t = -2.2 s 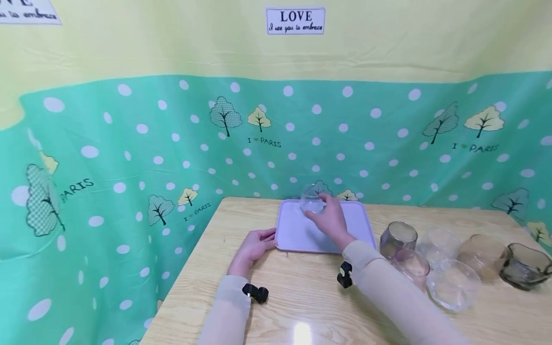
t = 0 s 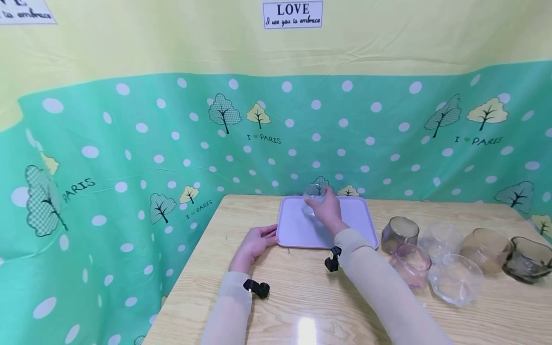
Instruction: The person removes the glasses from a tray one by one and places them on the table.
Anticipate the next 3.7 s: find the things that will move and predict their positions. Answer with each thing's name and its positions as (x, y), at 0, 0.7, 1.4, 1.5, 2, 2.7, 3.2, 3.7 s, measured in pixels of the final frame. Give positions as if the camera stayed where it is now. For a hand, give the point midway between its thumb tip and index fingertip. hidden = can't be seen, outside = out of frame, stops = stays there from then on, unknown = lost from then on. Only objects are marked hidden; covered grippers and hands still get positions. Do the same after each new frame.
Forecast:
clear faceted glass: (313, 199) (317, 189) (360, 195) (374, 201) (446, 208) (520, 242) (542, 275) hidden
right hand: (313, 193) (318, 180) (363, 185) (377, 190) (452, 201) (532, 234) outside unknown

